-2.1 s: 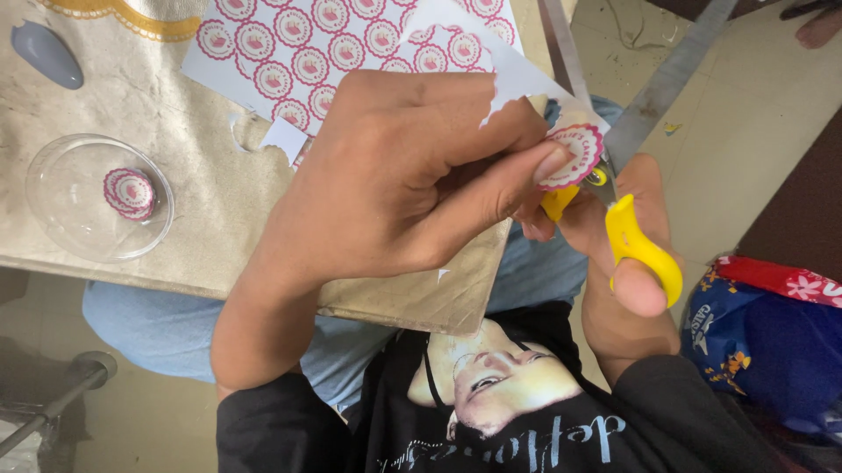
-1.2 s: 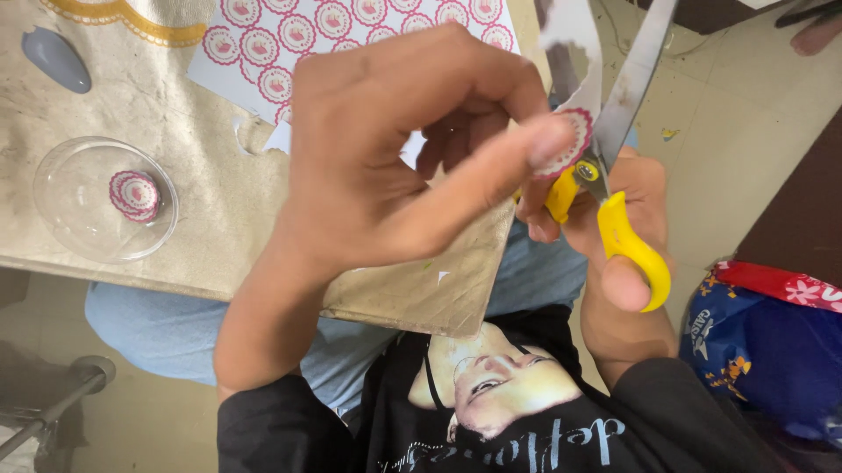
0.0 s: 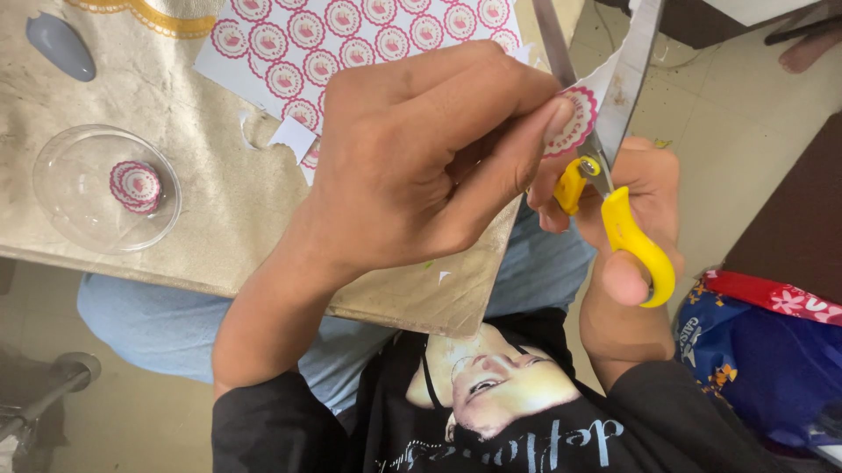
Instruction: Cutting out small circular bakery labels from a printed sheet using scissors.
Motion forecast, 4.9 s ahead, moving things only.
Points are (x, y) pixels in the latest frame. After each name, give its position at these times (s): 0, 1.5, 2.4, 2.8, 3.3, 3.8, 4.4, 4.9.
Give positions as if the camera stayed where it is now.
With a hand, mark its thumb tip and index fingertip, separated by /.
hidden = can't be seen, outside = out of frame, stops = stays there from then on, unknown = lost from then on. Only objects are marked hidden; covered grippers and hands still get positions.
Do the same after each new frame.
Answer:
yellow-handled scissors: (592, 168) (596, 150) (605, 143) (605, 139) (616, 149) (615, 137) (607, 139) (621, 132)
round pink bakery label with white paper edge: (567, 122) (588, 116) (578, 109) (573, 110) (580, 118) (595, 74) (589, 82) (607, 85)
left hand: (548, 106)/(544, 126) (560, 110)/(558, 121) (560, 98)/(539, 116) (558, 100)/(535, 120) (571, 109)/(540, 127) (578, 81)/(573, 81) (570, 79)/(563, 93) (595, 97)/(585, 110)
right hand: (568, 183)/(548, 194) (613, 162)/(549, 173) (653, 264)/(565, 178) (669, 265)/(566, 177) (679, 283)/(585, 182) (655, 271)/(563, 173) (645, 272)/(554, 168) (631, 139)/(568, 138)

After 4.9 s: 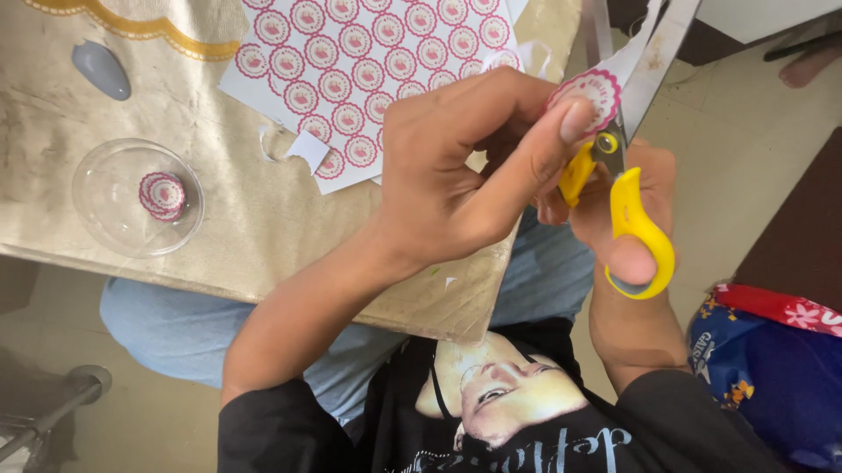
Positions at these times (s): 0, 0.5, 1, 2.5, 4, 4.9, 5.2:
yellow-handled scissors: (608, 145) (597, 145) (599, 149) (625, 183) (609, 175) (608, 177) (626, 175)
round pink bakery label with white paper edge: (587, 101) (582, 106) (580, 111) (589, 154) (580, 133) (585, 143) (621, 144)
left hand: (576, 111)/(569, 123) (572, 123)/(566, 127) (567, 117)/(566, 127) (573, 156)/(526, 181) (560, 123)/(549, 132) (564, 128)/(563, 136) (591, 151)/(590, 158)
right hand: (616, 151)/(560, 152) (617, 139)/(541, 147) (609, 172)/(550, 172) (685, 299)/(590, 195) (666, 292)/(575, 204) (669, 234)/(566, 174) (643, 148)/(568, 174)

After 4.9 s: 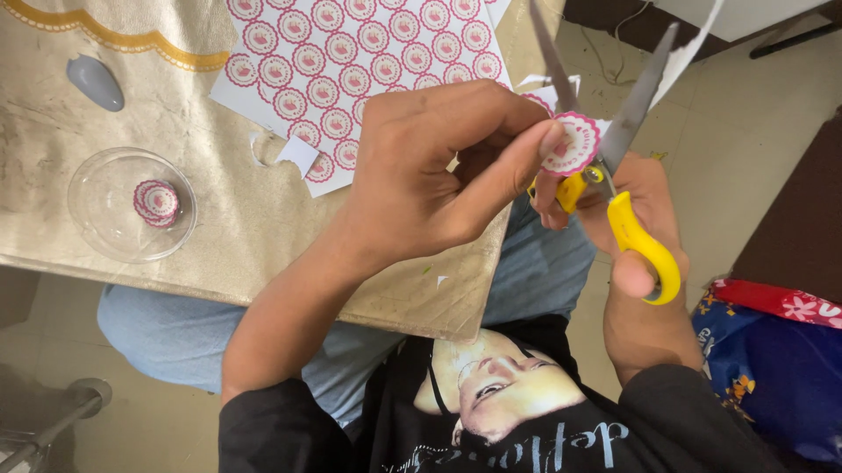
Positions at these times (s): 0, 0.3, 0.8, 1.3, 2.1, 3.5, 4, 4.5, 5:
yellow-handled scissors: (597, 176) (617, 174) (621, 172) (606, 176) (598, 183) (592, 164) (586, 171) stops
round pink bakery label with white paper edge: (570, 143) (605, 143) (605, 147) (580, 161) (571, 170) (567, 133) stops
left hand: (549, 129)/(549, 137) (576, 150)/(576, 158) (577, 152)/(576, 150) (558, 160)/(551, 174) (543, 171)/(519, 187) (568, 132)/(563, 140) (556, 124)/(562, 134) stops
right hand: (657, 230)/(557, 174) (632, 146)/(560, 174) (648, 209)/(563, 169) (644, 232)/(559, 187) (657, 283)/(554, 189) (643, 246)/(550, 180) (644, 223)/(543, 178) (636, 211)/(539, 177) (610, 184)/(538, 171)

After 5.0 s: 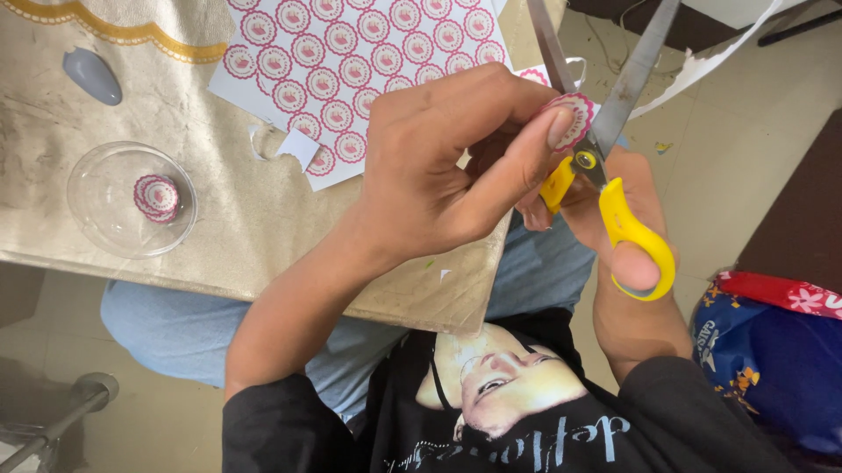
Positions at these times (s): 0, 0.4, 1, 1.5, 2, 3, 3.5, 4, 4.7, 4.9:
yellow-handled scissors: (588, 162) (590, 159) (585, 163) (610, 155) (603, 157) (602, 161) (591, 166) (589, 166) (587, 173) (587, 174)
round pink bakery label with white paper edge: (570, 121) (571, 124) (567, 127) (600, 131) (586, 136) (581, 138) (565, 138) (564, 131) (558, 137) (558, 139)
left hand: (556, 118)/(569, 122) (560, 124)/(575, 121) (556, 125)/(564, 120) (584, 142)/(585, 148) (580, 136)/(565, 166) (571, 134)/(551, 178) (562, 128)/(542, 166) (549, 111)/(547, 116) (548, 115)/(533, 127) (551, 119)/(536, 128)
right hand: (614, 177)/(540, 165) (624, 160)/(542, 150) (644, 265)/(544, 179) (608, 139)/(557, 163) (613, 165)/(564, 157) (634, 148)/(569, 160) (630, 204)/(549, 178) (645, 216)/(548, 173) (649, 276)/(547, 197) (650, 279)/(547, 194)

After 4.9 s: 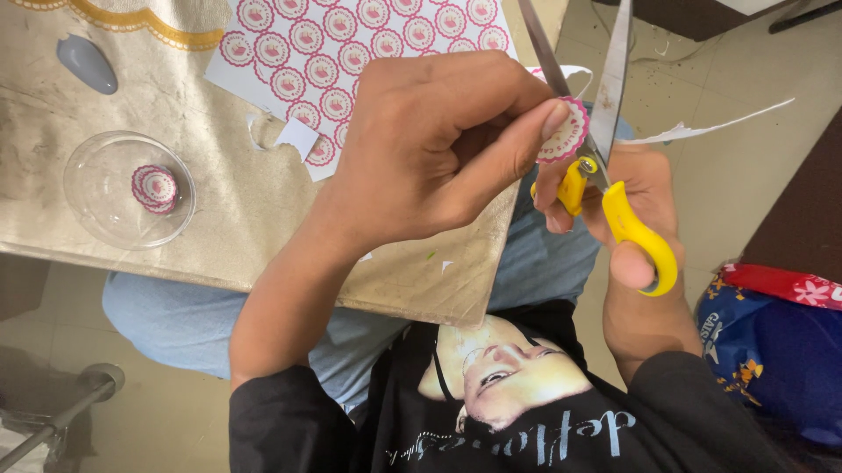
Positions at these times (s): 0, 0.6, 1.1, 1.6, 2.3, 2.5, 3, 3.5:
yellow-handled scissors: (592, 167) (591, 168) (587, 177) (618, 159) (617, 163) (616, 163) (616, 168) (617, 170)
round pink bakery label with white paper edge: (562, 130) (560, 132) (556, 148) (605, 134) (600, 138) (598, 139) (598, 142) (595, 148)
left hand: (555, 110)/(539, 119) (553, 112)/(537, 122) (554, 131)/(533, 151) (582, 136)/(576, 152) (582, 134)/(581, 143) (580, 135)/(580, 144) (582, 140)/(574, 152) (576, 142)/(568, 157)
right hand: (656, 275)/(551, 187) (656, 274)/(551, 194) (650, 285)/(549, 193) (621, 169)/(561, 171) (640, 153)/(583, 170) (638, 148)/(583, 149) (616, 164)/(577, 165) (611, 182)/(573, 179)

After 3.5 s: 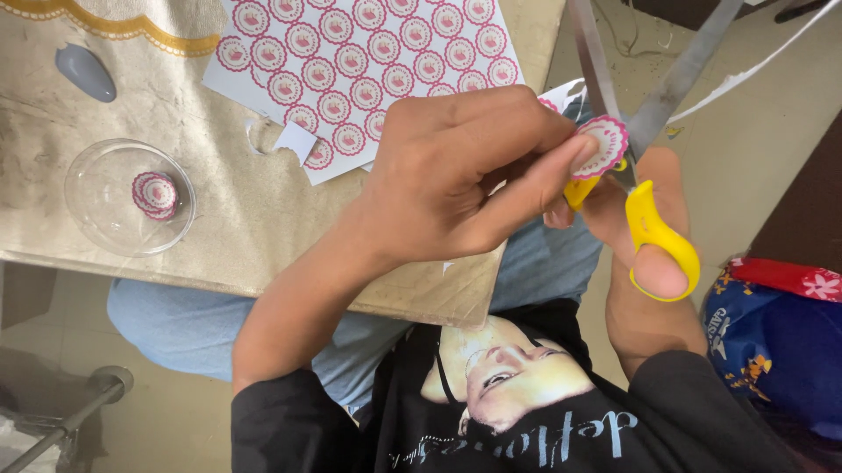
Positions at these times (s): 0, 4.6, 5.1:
yellow-handled scissors: (621, 167) outside outside
round pink bakery label with white paper edge: (599, 147) (156, 248) (156, 248)
left hand: (580, 141)/(571, 156) (504, 37)/(497, 32) outside
right hand: (615, 180)/(576, 176) (662, 42)/(694, 3) (594, 38)/outside

